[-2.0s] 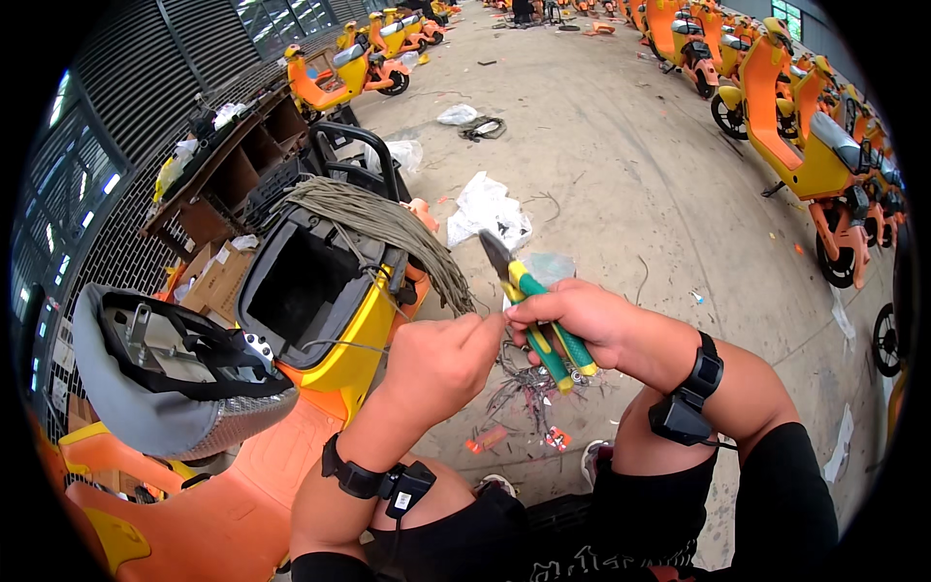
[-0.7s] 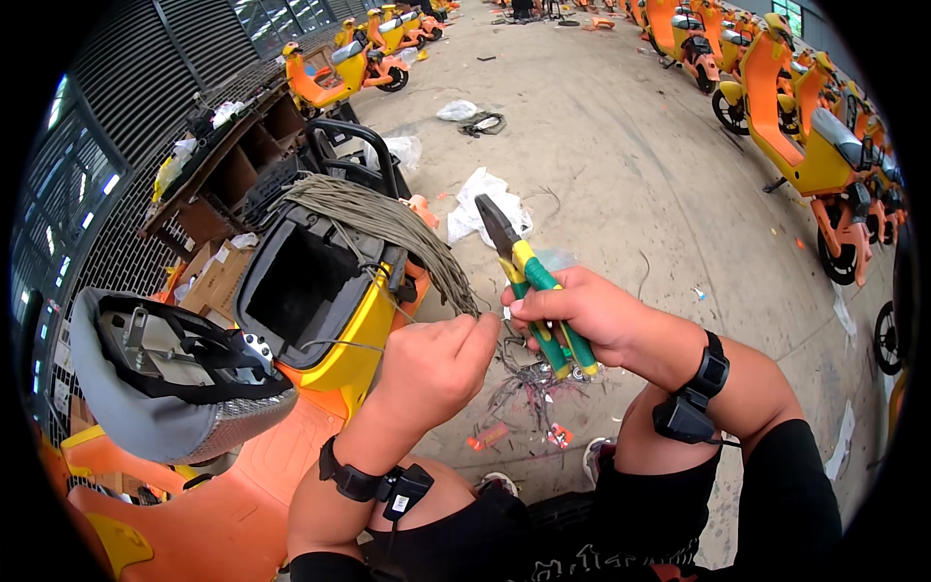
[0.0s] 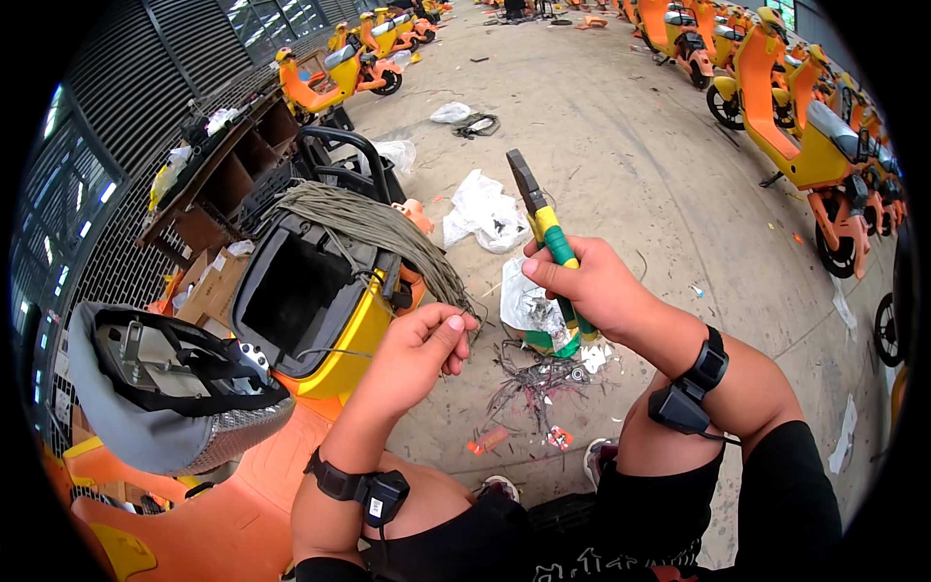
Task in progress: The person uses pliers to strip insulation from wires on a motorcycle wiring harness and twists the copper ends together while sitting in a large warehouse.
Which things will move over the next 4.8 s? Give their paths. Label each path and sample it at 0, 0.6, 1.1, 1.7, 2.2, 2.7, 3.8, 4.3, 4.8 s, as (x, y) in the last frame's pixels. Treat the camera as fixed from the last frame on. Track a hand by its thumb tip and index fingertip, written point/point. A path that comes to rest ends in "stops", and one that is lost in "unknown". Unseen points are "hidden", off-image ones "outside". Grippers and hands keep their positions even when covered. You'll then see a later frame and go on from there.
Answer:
green and yellow pliers: (547, 226) (507, 291) (500, 306) (501, 307) (496, 314) (496, 315) (491, 316) (489, 312) (498, 293)
thin gray wire: (468, 317) (406, 285) (418, 287) (448, 295) (454, 304) (452, 305) (448, 301) (444, 296) (430, 291)
left hand: (462, 319)/(475, 329) (398, 280)/(413, 282) (417, 284)/(425, 290) (446, 293)/(455, 302) (452, 304)/(459, 314) (448, 305)/(455, 315) (443, 301)/(448, 310) (437, 295)/(445, 306) (424, 290)/(435, 298)
right hand: (524, 267)/(525, 267) (511, 336)/(510, 334) (510, 354)/(508, 343) (507, 354)/(505, 349) (506, 360)/(511, 350) (506, 361)/(511, 352) (495, 361)/(501, 365) (492, 349)/(490, 359) (500, 331)/(488, 339)

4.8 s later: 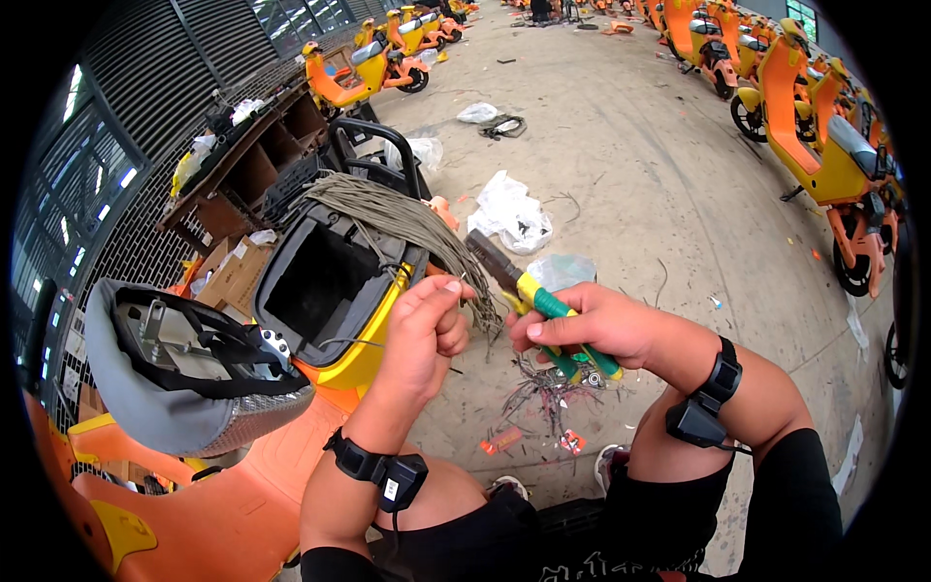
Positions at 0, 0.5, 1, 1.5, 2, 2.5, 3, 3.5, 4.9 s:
green and yellow pliers: (528, 291) (584, 215) (524, 294) (521, 299) (539, 300) (559, 300) (579, 256) (545, 263) (518, 296)
thin gray wire: (461, 285) (453, 285) (514, 325) (519, 334) (505, 343) (491, 347) (407, 291) (427, 275) (441, 279)
left hand: (455, 284)/(466, 293) (451, 287)/(462, 294) (515, 327)/(519, 329) (518, 339)/(518, 345) (502, 345)/(501, 354) (487, 350)/(489, 361) (405, 297)/(417, 301) (424, 279)/(444, 278) (440, 277)/(452, 282)
right hand: (529, 328)/(515, 336) (557, 263)/(553, 259) (535, 331)/(537, 313) (538, 346)/(540, 327) (563, 344)/(564, 332) (579, 344)/(578, 331) (580, 302)/(579, 295) (538, 304)/(546, 308) (528, 339)/(518, 341)

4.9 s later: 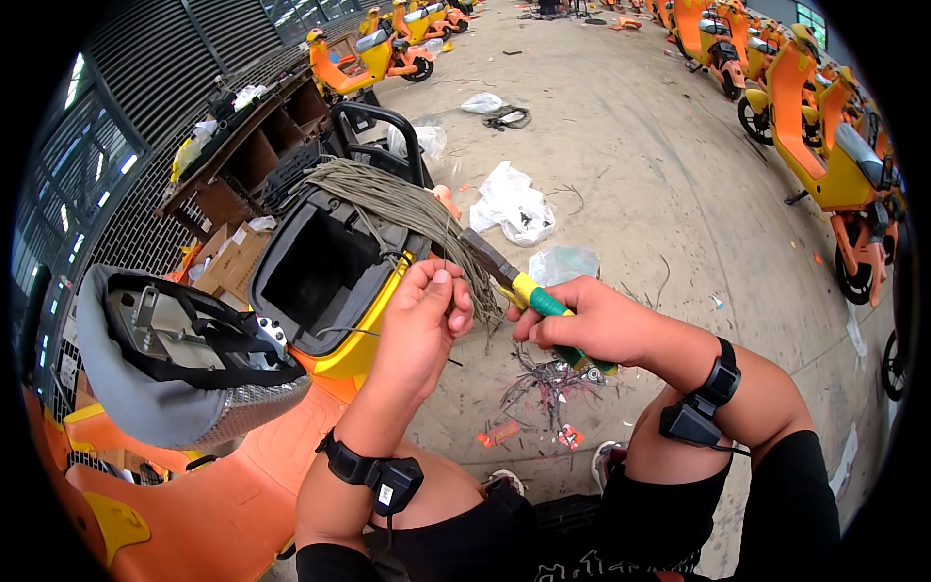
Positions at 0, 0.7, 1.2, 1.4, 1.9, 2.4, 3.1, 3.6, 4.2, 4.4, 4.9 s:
green and yellow pliers: (524, 288) (526, 295) (522, 300) (523, 300) (518, 304) (517, 307) (517, 307) (516, 300) (527, 311) (520, 312) (513, 310)
thin gray wire: (445, 268) (464, 273) (478, 286) (479, 286) (475, 291) (475, 294) (475, 294) (477, 290) (486, 302) (476, 295) (468, 288)
left hand: (444, 266)/(456, 271) (461, 273)/(471, 285) (475, 287)/(483, 298) (476, 287)/(484, 299) (470, 289)/(479, 303) (468, 293)/(474, 305) (470, 294)/(476, 306) (473, 289)/(480, 301) (481, 300)/(486, 316) (474, 297)/(477, 314) (463, 288)/(465, 303)
right hand: (534, 332)/(523, 335) (542, 339)/(530, 341) (535, 342)/(530, 339) (535, 342)/(532, 340) (526, 345)/(534, 338) (524, 348)/(535, 341) (527, 348)/(536, 340) (528, 341)/(542, 333) (539, 348)/(551, 338) (529, 350)/(538, 344) (518, 344)/(508, 354)

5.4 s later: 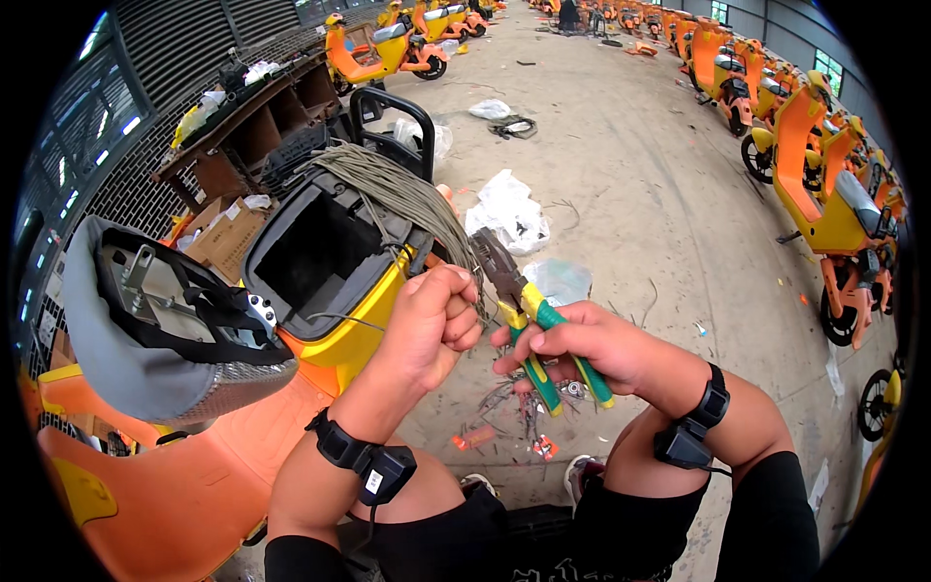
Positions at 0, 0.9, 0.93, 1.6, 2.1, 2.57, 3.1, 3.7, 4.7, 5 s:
green and yellow pliers: (525, 307) (528, 316) (529, 317) (526, 307) (527, 315) (562, 308) (599, 314) (583, 253) (532, 216) (578, 216)
thin gray wire: (468, 275) (508, 340) (509, 341) (527, 341) (522, 345) (491, 334) (444, 319) (436, 249) (503, 259) (525, 286)
left hand: (464, 275)/(466, 293) (519, 318)/(525, 317) (519, 322)/(523, 321) (528, 341)/(538, 329) (523, 347)/(532, 341) (489, 339)/(491, 355) (443, 316)/(449, 331) (431, 252)/(447, 250) (507, 262)/(508, 271) (525, 301)/(525, 305)
right hand: (532, 338)/(507, 346) (537, 344)/(539, 325) (539, 345)/(540, 326) (536, 346)/(544, 324) (546, 356)/(547, 336) (581, 346)/(585, 329) (610, 348)/(600, 333) (567, 282)/(567, 286) (511, 245)/(510, 250) (551, 242)/(551, 247)

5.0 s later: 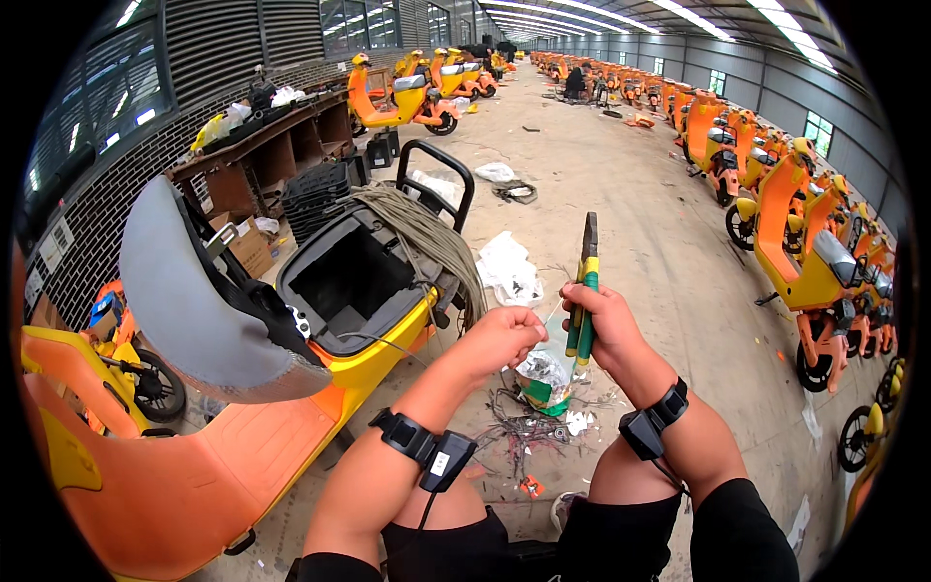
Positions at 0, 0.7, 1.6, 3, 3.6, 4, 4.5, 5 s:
green and yellow pliers: (589, 271) (584, 313) (569, 316) (576, 287) (585, 299) (557, 353) (560, 333) (567, 309)
thin gray wire: (544, 323) hidden (546, 354) (543, 328) (537, 328) (538, 342) (543, 352) (505, 298)
left hand: (544, 335)/(543, 338) (527, 343)/(509, 309) (535, 344)/(544, 361) (541, 332)/(536, 334) (538, 326)/(537, 334) (538, 343)/(540, 351) (543, 351)/(547, 351) (506, 312)/(505, 306)
right hand: (567, 290)/(565, 294) (566, 339)/(568, 347) (557, 349)/(558, 356) (558, 316)/(561, 321) (568, 332)/(573, 310) (570, 360)/(565, 344) (558, 356)/(561, 337) (563, 332)/(555, 341)

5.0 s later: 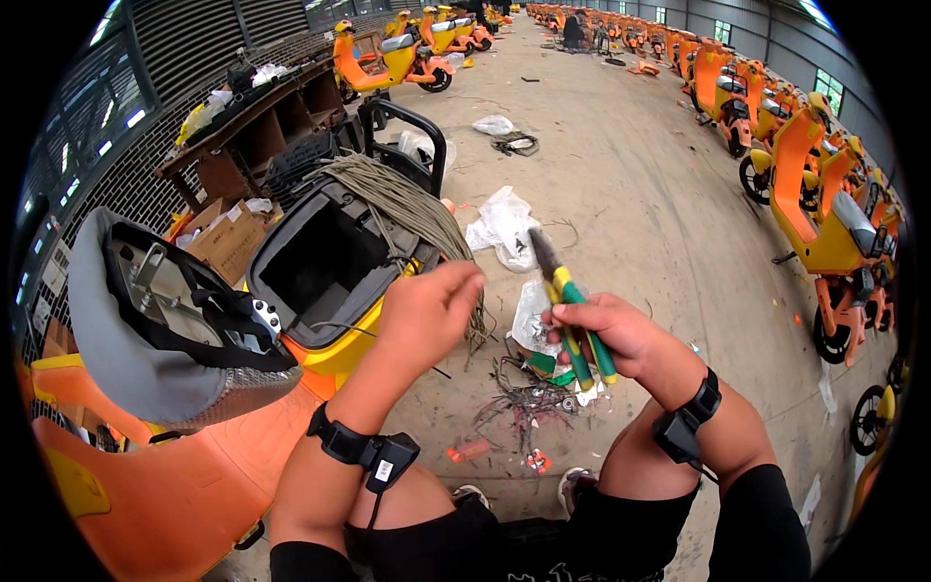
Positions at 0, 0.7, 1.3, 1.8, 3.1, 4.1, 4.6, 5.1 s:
green and yellow pliers: (560, 285) (558, 322) (568, 283) (568, 307) (585, 271) (568, 282) (564, 321) (561, 324)
thin gray wire: (482, 276) (519, 319) (523, 302) (512, 310) (516, 312) (522, 299) (522, 321) (517, 323)
left hand: (483, 294)/(483, 286) (523, 322)/(530, 333) (516, 317)/(511, 313) (521, 316)/(528, 328) (511, 309)/(512, 317) (516, 312)/(511, 305) (520, 324)/(525, 333) (525, 335)/(530, 344)
right hand: (556, 313)/(547, 322) (556, 339)/(556, 315) (562, 298)/(555, 312) (559, 327)/(564, 305) (555, 312)/(558, 286) (557, 304)/(549, 316) (562, 336)/(565, 315) (555, 345)/(558, 321)

